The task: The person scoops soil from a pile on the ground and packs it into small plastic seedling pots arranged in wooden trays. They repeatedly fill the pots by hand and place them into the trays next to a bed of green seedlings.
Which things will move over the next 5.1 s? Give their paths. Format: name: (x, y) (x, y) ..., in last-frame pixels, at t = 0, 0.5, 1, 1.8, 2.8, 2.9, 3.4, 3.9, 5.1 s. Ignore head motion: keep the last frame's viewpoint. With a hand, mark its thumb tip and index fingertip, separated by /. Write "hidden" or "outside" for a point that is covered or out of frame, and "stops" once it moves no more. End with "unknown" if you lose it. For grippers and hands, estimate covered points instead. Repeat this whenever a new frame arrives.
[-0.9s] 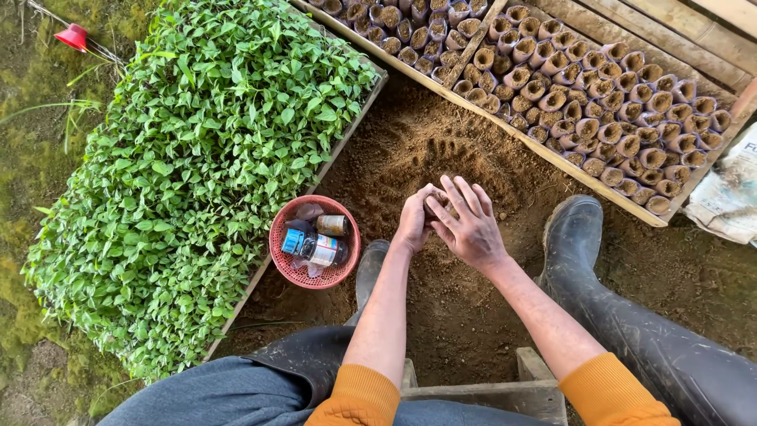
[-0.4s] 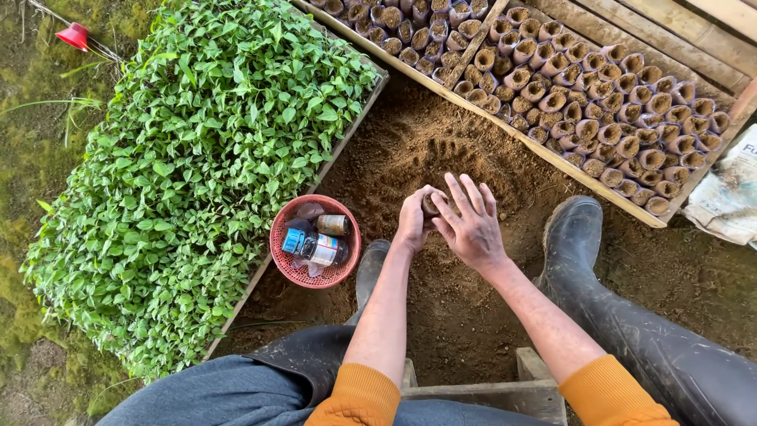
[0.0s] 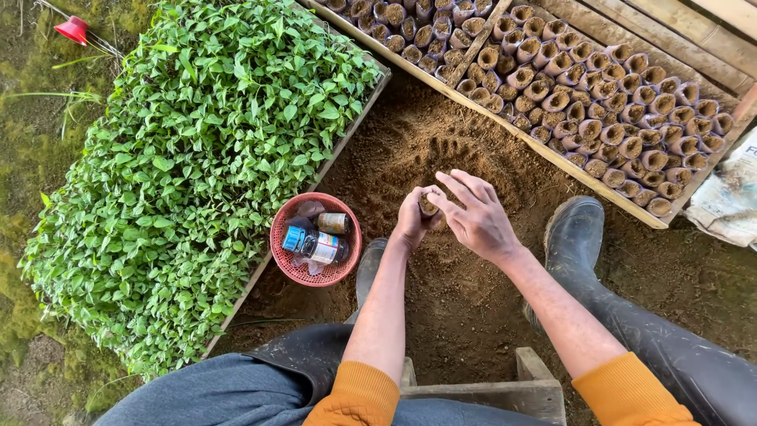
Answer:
small soil-filled plastic seedling pot: (428, 204) (422, 204) (408, 203) (433, 206) (436, 206) (436, 206) (436, 205) (433, 209) (547, 139)
left hand: (431, 187)/(442, 196) (417, 186)/(433, 197) (403, 189)/(422, 198) (432, 182)/(446, 195) (442, 186)/(442, 201) (445, 186)/(444, 202) (437, 187)/(448, 201) (422, 191)/(442, 194) (462, 200)/(455, 187)
right hand: (447, 207)/(427, 195) (453, 211)/(435, 192) (445, 206)/(437, 200) (450, 211)/(429, 190) (444, 216)/(433, 195) (447, 217)/(434, 196) (459, 213)/(436, 194) (456, 212)/(446, 188) (525, 157)/(531, 145)

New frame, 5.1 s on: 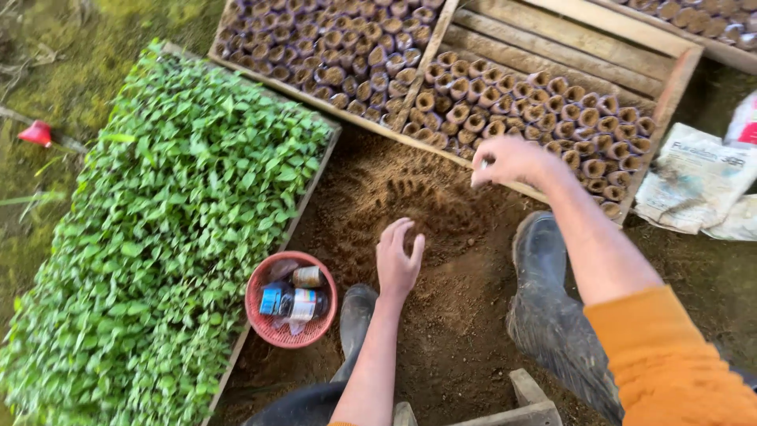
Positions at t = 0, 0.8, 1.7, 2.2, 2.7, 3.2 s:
small soil-filled plastic seedling pot: (486, 167) (520, 81) hidden hidden hidden hidden
left hand: (421, 235)/(414, 223) (442, 270)/(391, 232) (440, 266)/(395, 230) (370, 243)/(383, 241) (275, 293)/(264, 284) (267, 276)/(270, 284)
right hand: (470, 187)/(475, 174) (519, 72)/(522, 82) (526, 115)/(526, 100) (403, 278)/(377, 255) (395, 267)/(387, 241) (400, 256)/(396, 240)

